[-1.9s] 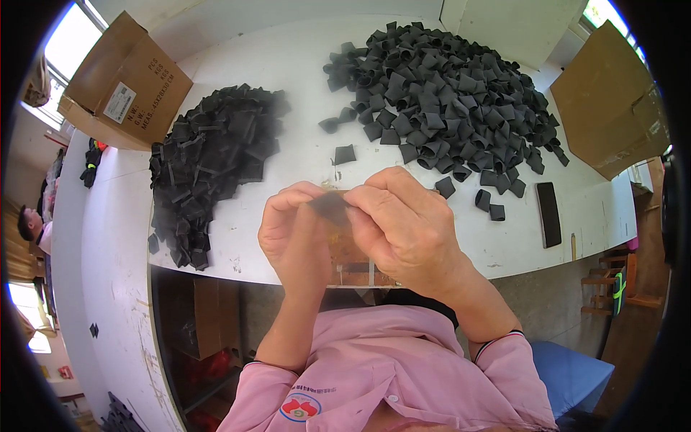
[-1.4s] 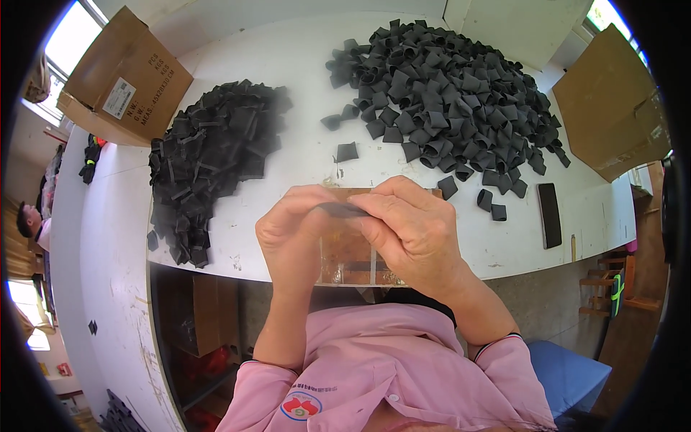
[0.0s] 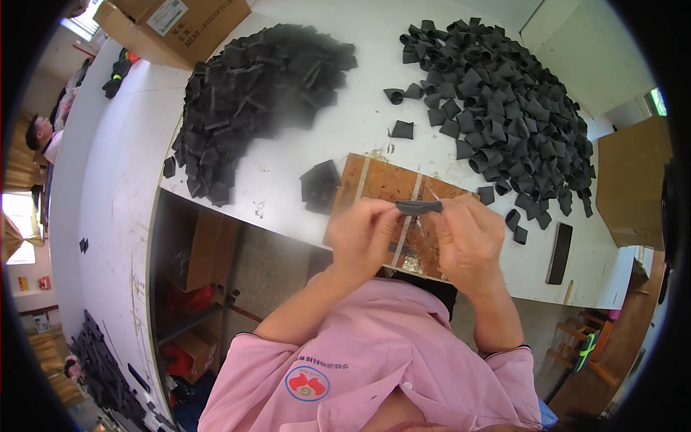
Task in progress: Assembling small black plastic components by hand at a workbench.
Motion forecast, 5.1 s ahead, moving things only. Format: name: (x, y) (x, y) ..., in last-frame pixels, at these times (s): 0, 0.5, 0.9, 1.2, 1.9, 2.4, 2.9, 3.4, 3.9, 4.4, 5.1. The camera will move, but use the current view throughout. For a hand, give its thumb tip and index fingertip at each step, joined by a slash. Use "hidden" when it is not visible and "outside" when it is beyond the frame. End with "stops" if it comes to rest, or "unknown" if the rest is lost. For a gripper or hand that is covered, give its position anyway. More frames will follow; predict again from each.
small black fabric sleeve: (321, 178) (330, 172) (414, 231) (424, 234) (425, 240) (428, 239) (414, 207) (425, 211) (412, 208) (487, 165) hidden
small black fabric sleeve: hidden hidden (326, 177) (326, 177) (326, 177) (326, 177) (326, 177) (326, 177) (326, 177) (326, 177) (361, 195)
left hand: (387, 212)/(382, 206) (331, 182)/(331, 178) (377, 243)/(377, 226) (406, 253)/(405, 242) (417, 243)/(418, 227) (396, 226)/(413, 205) (388, 193)/(405, 177) (415, 207)/(419, 178) (380, 195)/(389, 196) (374, 195)/(375, 194) (347, 213)/(350, 205)
right hand: (437, 212)/(443, 209) (409, 241)/(402, 246) (410, 233)/(403, 236) (424, 236)/(413, 237) (432, 237)/(436, 230) (444, 214)/(435, 237) (432, 186)/(429, 211) (432, 211)/(440, 198) (423, 222)/(436, 207) (489, 179)/(477, 182) (403, 228)/(391, 236)

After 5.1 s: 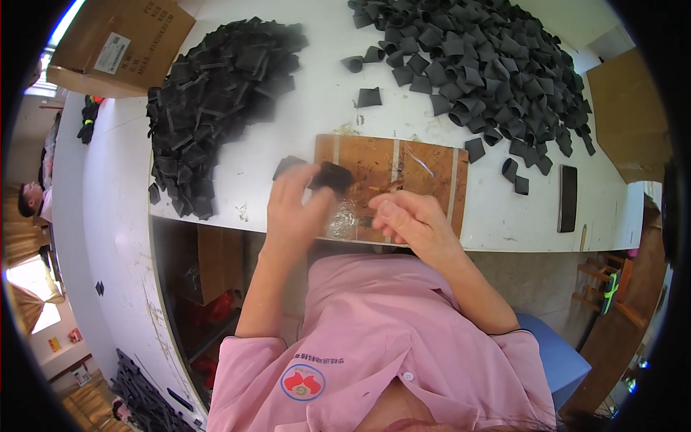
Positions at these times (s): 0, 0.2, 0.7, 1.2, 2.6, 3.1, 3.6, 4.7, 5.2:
small black fabric sleeve: (333, 177) (378, 212) (396, 214) (397, 196) (381, 186) (357, 171) (370, 179) (385, 181) hidden
left hand: (323, 199)/(324, 191) (355, 225)/(352, 212) (379, 221)/(378, 214) (377, 202)/(372, 194) (362, 180)/(361, 172) (337, 164)/(344, 163) (330, 171)/(333, 165) (352, 180)/(351, 174) (293, 179)/(284, 170)
right hand: (381, 205)/(372, 214) (376, 205)/(370, 211) (397, 206)/(388, 209) (403, 203)/(402, 197) (370, 215)/(395, 174) (380, 198)/(399, 168) (392, 192)/(398, 166) (421, 181)/(422, 176) (383, 220)/(380, 218)

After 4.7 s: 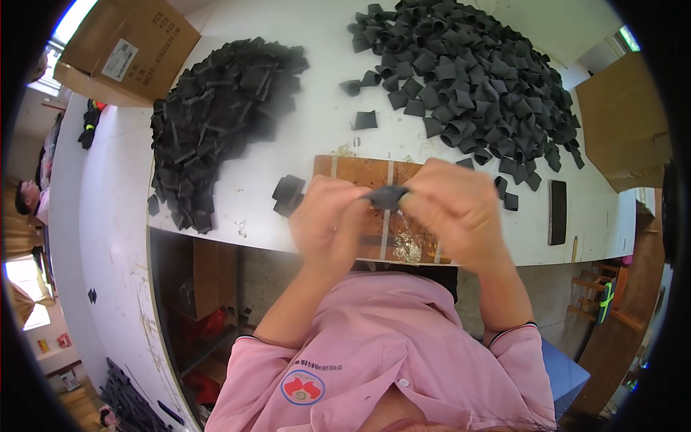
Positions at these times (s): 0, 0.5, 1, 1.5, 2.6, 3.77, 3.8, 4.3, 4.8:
small black fabric sleeve: (288, 189) (289, 182) (371, 227) (394, 221) (386, 232) (394, 197) (391, 201) (389, 198) (366, 194)
left hand: (354, 196)/(353, 190) (294, 196)/(285, 187) (350, 242)/(346, 225) (375, 234)/(372, 231) (370, 244)/(368, 218) (383, 203)/(381, 185) (380, 202)/(377, 185) (382, 206)/(378, 178) (329, 181)/(337, 173)
right hand: (418, 196)/(419, 192) (381, 236)/(378, 235) (374, 224)/(361, 227) (387, 237)/(399, 218) (394, 238)/(392, 234) (391, 217)/(414, 192) (386, 219)/(410, 194) (394, 208)/(400, 196) (389, 212)/(403, 188)

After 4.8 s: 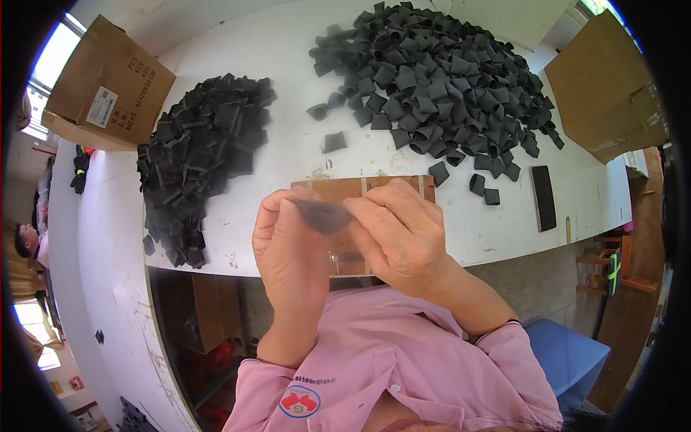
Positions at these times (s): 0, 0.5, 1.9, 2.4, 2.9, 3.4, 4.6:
small black fabric sleeve: (323, 215) (344, 219) (344, 217) hidden hidden hidden hidden
small black fabric sleeve: (266, 224) (266, 224) (266, 224) (277, 228) (386, 238) (386, 234) (340, 225)
left hand: (287, 209)/(294, 200) (320, 222)/(314, 216) (337, 217)/(331, 209) (261, 230)/(259, 223) (358, 263)/(353, 239) (375, 255)/(370, 254) (313, 218)/(318, 188)
right hand: (351, 229)/(357, 204) (359, 230)/(358, 207) (347, 224)/(361, 217) (368, 234)/(364, 237) (382, 237)/(371, 238) (384, 253)/(395, 238) (345, 196)/(352, 219)

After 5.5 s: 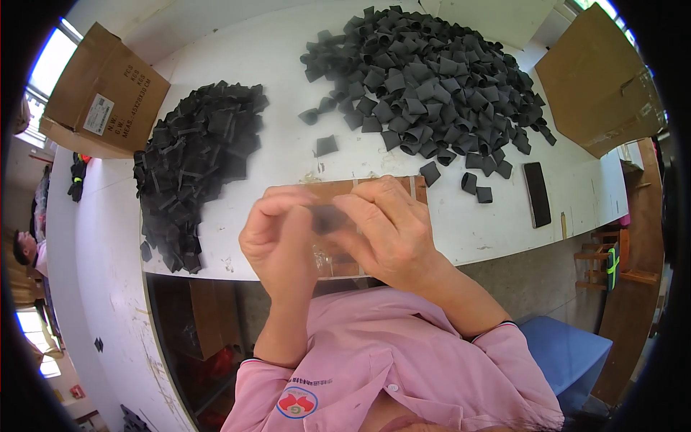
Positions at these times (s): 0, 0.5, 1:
left hand: (309, 212)/(311, 208) (296, 216)/(299, 217) (293, 214)/(295, 217)
right hand: (335, 233)/(344, 196) (345, 223)/(350, 200) (341, 226)/(336, 195)

